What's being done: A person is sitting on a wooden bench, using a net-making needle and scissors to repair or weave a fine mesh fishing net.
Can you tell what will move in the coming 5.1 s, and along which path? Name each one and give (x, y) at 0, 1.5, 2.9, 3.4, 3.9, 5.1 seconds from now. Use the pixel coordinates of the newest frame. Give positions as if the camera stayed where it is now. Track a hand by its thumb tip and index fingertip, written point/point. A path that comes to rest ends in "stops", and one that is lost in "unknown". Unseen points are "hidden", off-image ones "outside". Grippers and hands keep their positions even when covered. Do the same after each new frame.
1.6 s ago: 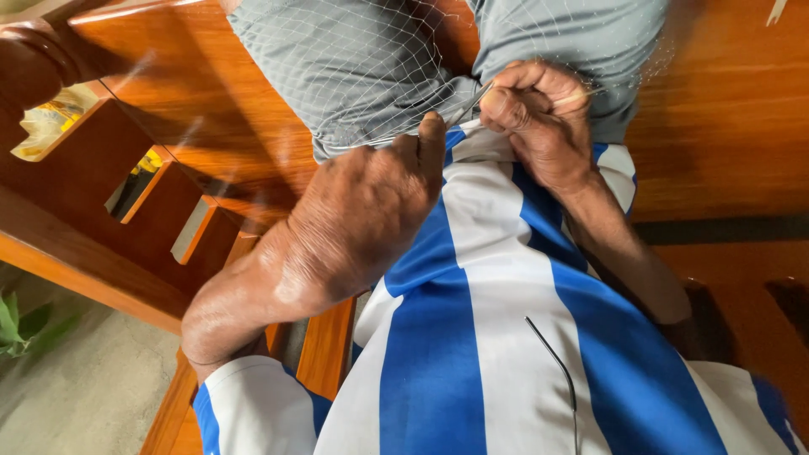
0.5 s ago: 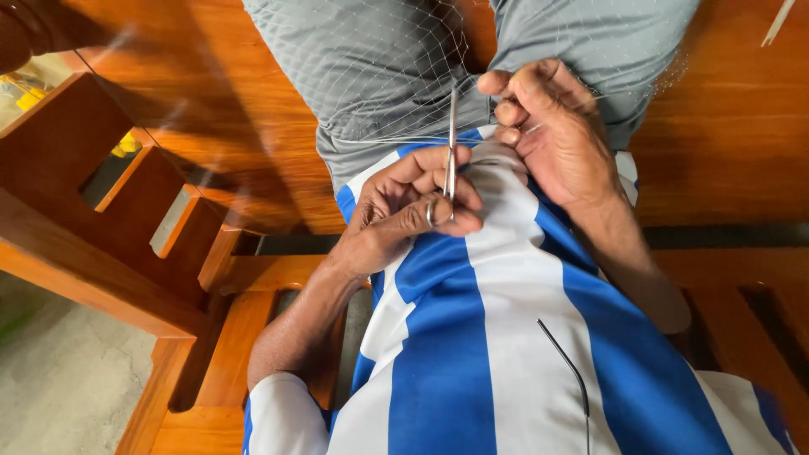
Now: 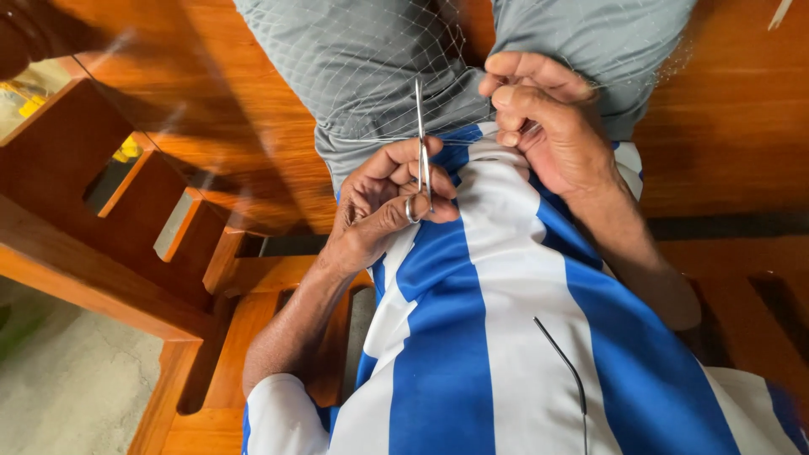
small metal scissors: (422, 162) (471, 174) (472, 167) (472, 169) (469, 164) (459, 197)
fine mesh fishing net: (411, 70) (412, 54) (421, 54) stops
left hand: (422, 203)/(438, 145) (454, 215)/(488, 156) (458, 215)/(493, 158) (460, 217)/(493, 160) (451, 209)/(489, 150) (443, 245)/(479, 187)
right hand: (501, 95)/(491, 66) (508, 77)/(507, 87) (506, 78)/(505, 87) (506, 77)/(505, 85) (505, 76)/(504, 85) (548, 58)/(523, 48)

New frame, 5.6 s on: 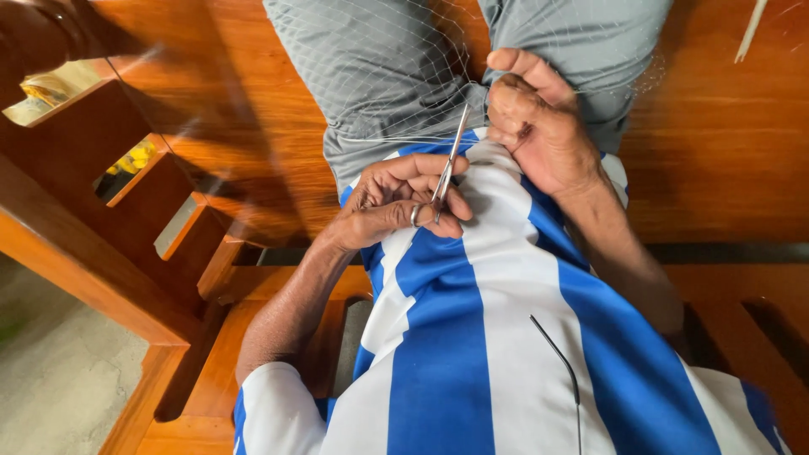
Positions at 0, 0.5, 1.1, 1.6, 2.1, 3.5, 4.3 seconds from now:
small metal scissors: (446, 174) (385, 121) (209, 69) (225, 72) stops
wooden netting needle: (752, 28) (752, 28) (752, 28) (752, 28) (752, 28) (296, 174) (415, 237)
fine mesh fishing net: (423, 76) (418, 71) (407, 66) (409, 54) (402, 28) (402, 28) (430, 60)
left hand: (430, 213)/(463, 164) (389, 164)/(405, 106) (238, 80)/(215, 52) (264, 96)/(244, 100) (256, 77)/(231, 61) (223, 135)/(311, 115) (491, 207)/(506, 201)
right hand: (505, 97)/(494, 63) (477, 62)/(470, 51) (487, 58)/(489, 66) (554, 103)/(545, 90) (607, 131)/(570, 145) (481, 191)/(481, 219) (577, 178)/(582, 168)

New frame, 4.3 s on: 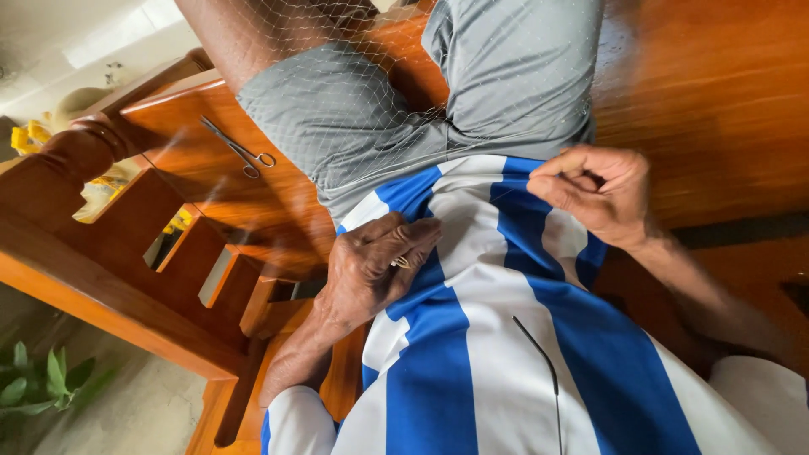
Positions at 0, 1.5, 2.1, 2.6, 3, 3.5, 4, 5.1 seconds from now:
wooden netting needle: (399, 262) (312, 106) (340, 37) (342, 47) (325, 72) (364, 83) (349, 91) (346, 114)
fine mesh fishing net: (398, 95) (363, 76) (383, 78) (379, 85) (377, 80) (385, 81) (382, 64) (382, 73)
left hand: (430, 236)/(444, 229) (296, 125)/(299, 84) (309, 12)/(327, 1) (289, 26)/(301, 11) (274, 62)/(280, 50) (307, 74)/(317, 60) (283, 73)/(290, 69) (286, 97)/(294, 96)
right hand: (534, 188)/(537, 178) (436, 162)/(438, 167) (411, 128)/(417, 137) (402, 144)/(407, 144) (403, 140)/(408, 143) (385, 123)/(393, 128) (365, 90)/(367, 98) (376, 84)/(380, 88)

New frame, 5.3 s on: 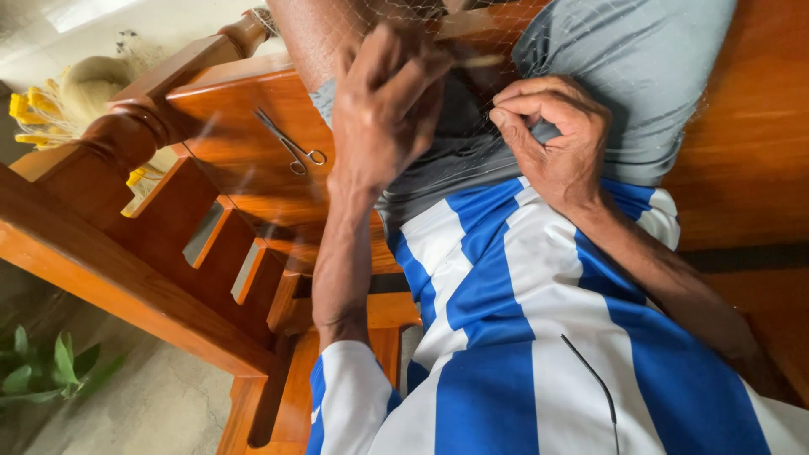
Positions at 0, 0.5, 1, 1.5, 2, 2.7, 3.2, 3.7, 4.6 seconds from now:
wooden netting needle: (453, 64) (393, 185) (425, 181) (374, 157) (471, 183) (465, 190) (508, 204) (555, 170) (365, 175)
fine mesh fishing net: (465, 82) (447, 104) (475, 110) (469, 101) (450, 96) (485, 94) (476, 101) (463, 107) (464, 122)
left hand: (429, 70)/(444, 62) (386, 180)/(391, 183) (419, 187)/(423, 192) (377, 165)/(382, 156) (471, 193)/(480, 183) (476, 193)/(480, 186) (508, 210)/(522, 198) (545, 180)/(556, 172) (399, 158)/(410, 172)
right hand: (493, 106)/(496, 111) (542, 153)/(548, 154) (571, 180)/(576, 181) (586, 180)/(588, 187) (587, 175)/(588, 179) (637, 174)/(644, 168) (629, 190)/(630, 190) (624, 189)/(626, 189) (630, 159)/(631, 168)

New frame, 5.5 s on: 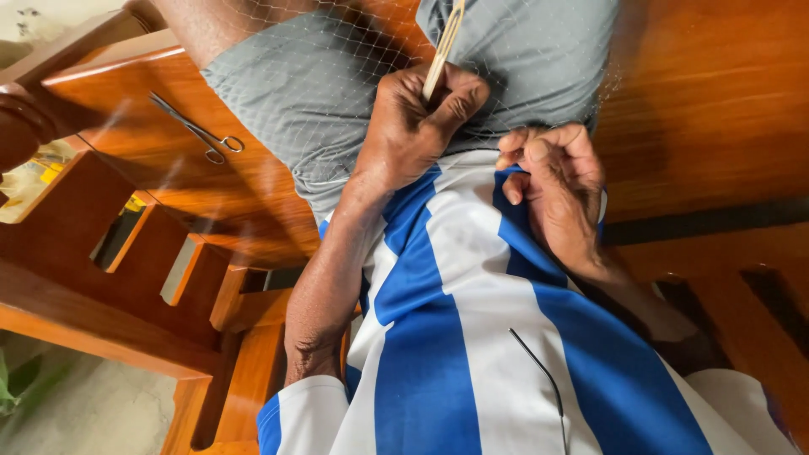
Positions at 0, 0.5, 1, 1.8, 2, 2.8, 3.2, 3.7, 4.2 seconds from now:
small metal scissors: (198, 130) (198, 130) (198, 130) (199, 139) (162, 155) (453, 187) (464, 178) (411, 177) (418, 187)
wooden netting needle: (442, 53) (376, 74) (506, 161) (520, 209) (512, 189) (511, 196) (510, 200) (514, 191) (562, 137)
fine mesh fishing net: (367, 70) (350, 69) (353, 97) (357, 88) (363, 86) (350, 78) (352, 77) (356, 76) (376, 79)
left hand: (482, 88)/(478, 108) (436, 103)/(441, 112) (474, 211)/(460, 165) (205, 139)/(191, 136) (171, 145)/(154, 132) (439, 216)/(446, 202) (459, 194)/(484, 161) (413, 215)/(451, 156) (415, 199)/(467, 159)
right hand: (535, 149)/(537, 149) (532, 142)/(538, 143) (540, 148)/(493, 169) (553, 142)/(544, 186) (562, 125)/(539, 164) (541, 119)/(502, 149) (528, 124)/(498, 145) (541, 111)/(524, 153) (518, 121)/(554, 155)

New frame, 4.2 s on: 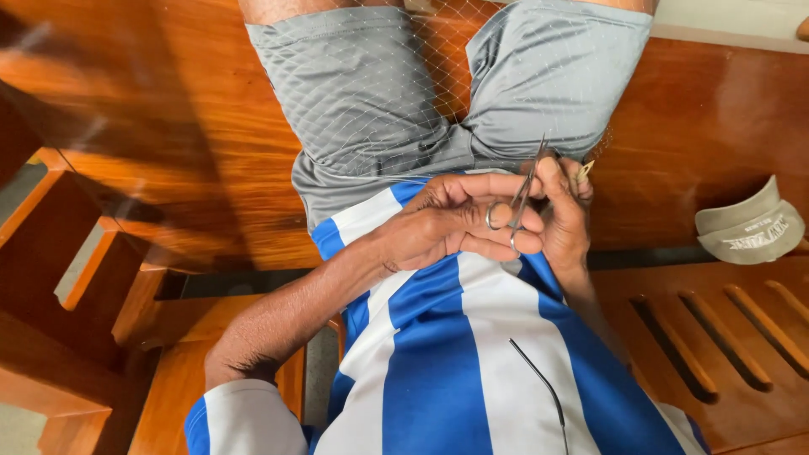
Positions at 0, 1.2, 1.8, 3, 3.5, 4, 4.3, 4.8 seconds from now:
small metal scissors: (522, 202) (532, 184) (533, 180) (142, 82) (196, 118) stops
wooden netting needle: (579, 179) (580, 171) (581, 168) (550, 207) (554, 212) (597, 256) (550, 211) (420, 85)
fine mesh fishing net: (417, 95) (423, 94) (423, 93) (438, 91) (446, 93) (445, 86) stops
left hand: (501, 213)/(538, 184) (513, 196)/(545, 171) (516, 198)/(544, 168) (185, 122)/(177, 119) (525, 204)/(512, 194) (609, 261)/(599, 261) (571, 240)/(558, 230) (407, 119)/(426, 95)
right hand: (545, 160)/(568, 192) (546, 153)/(559, 189) (545, 149)/(558, 186) (582, 164)/(566, 195) (580, 172)/(545, 178) (650, 229)/(552, 190) (558, 264)/(530, 196) (543, 207)/(518, 209)

